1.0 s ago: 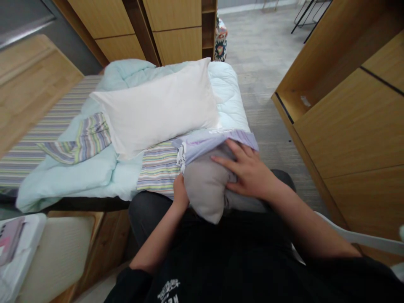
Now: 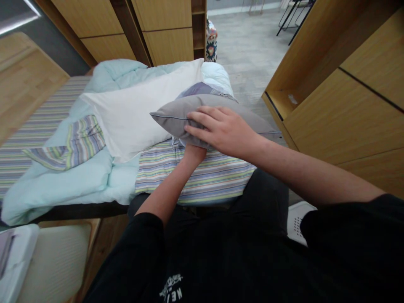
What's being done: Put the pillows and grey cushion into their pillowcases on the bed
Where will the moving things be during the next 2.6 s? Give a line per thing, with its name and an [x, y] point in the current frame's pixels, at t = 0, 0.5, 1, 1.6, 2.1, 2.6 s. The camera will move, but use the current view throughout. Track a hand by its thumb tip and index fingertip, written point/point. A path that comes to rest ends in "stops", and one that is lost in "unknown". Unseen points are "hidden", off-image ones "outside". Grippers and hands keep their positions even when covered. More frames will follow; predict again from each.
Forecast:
grey cushion: [205, 120] [205, 105] [188, 148] [200, 157] [208, 157] [213, 153]
lavender patterned pillowcase: [194, 141] [185, 141] [201, 201] [214, 208] [217, 205] [217, 195]
right hand: [200, 140]/[187, 129] [196, 123]/[185, 115] [198, 160]/[193, 158] [225, 192]/[232, 192] [241, 179]/[240, 158] [242, 163]/[239, 163]

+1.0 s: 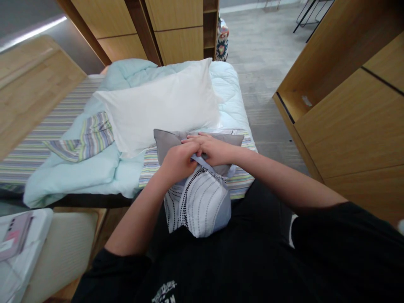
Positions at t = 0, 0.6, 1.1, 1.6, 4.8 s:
grey cushion: [189, 147] [201, 157] [209, 157] [214, 154] [226, 176]
lavender patterned pillowcase: [199, 200] [212, 208] [215, 206] [216, 196] [225, 209]
left hand: [193, 160]/[197, 157] [186, 180]/[187, 180] [171, 188]/[168, 168] [180, 179]/[175, 187] [199, 200]/[183, 200]
right hand: [199, 160]/[194, 157] [224, 193]/[232, 194] [241, 181]/[241, 160] [243, 165]/[240, 165] [264, 206]/[269, 198]

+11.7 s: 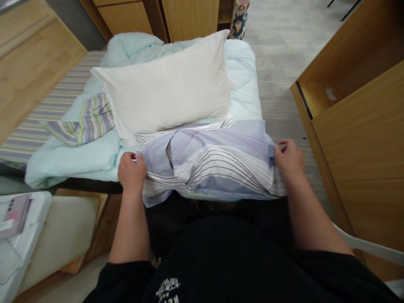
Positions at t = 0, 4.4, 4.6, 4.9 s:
lavender patterned pillowcase: [211, 164] hidden [210, 125] [215, 134]

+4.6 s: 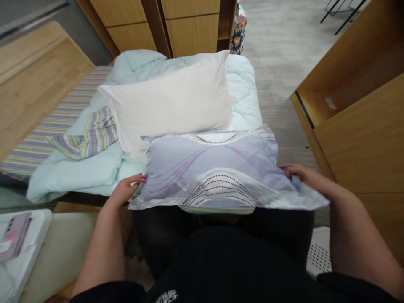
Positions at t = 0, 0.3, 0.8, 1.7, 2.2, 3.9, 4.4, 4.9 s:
lavender patterned pillowcase: [215, 173] [220, 175] [211, 175] [118, 162] [63, 154] [63, 154] [63, 154] hidden
white pillow: [170, 101] [170, 101] [170, 101] [170, 101] [170, 101] [139, 74] [110, 113] [81, 152]
left hand: [143, 181]/[141, 183] [188, 161]/[187, 147] [157, 162]/[152, 163] unknown
right hand: [282, 174]/[294, 179] [254, 158]/[256, 144] [253, 159]/[262, 156] [244, 72]/[226, 62] [223, 187]/[222, 176] [224, 181]/[222, 171] stops

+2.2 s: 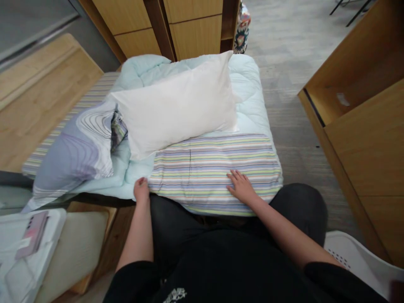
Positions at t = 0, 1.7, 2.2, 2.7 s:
white pillow: [177, 105] [147, 80] [120, 117] [94, 154]
left hand: [147, 176]/[143, 174] [99, 70]/[116, 61] unknown

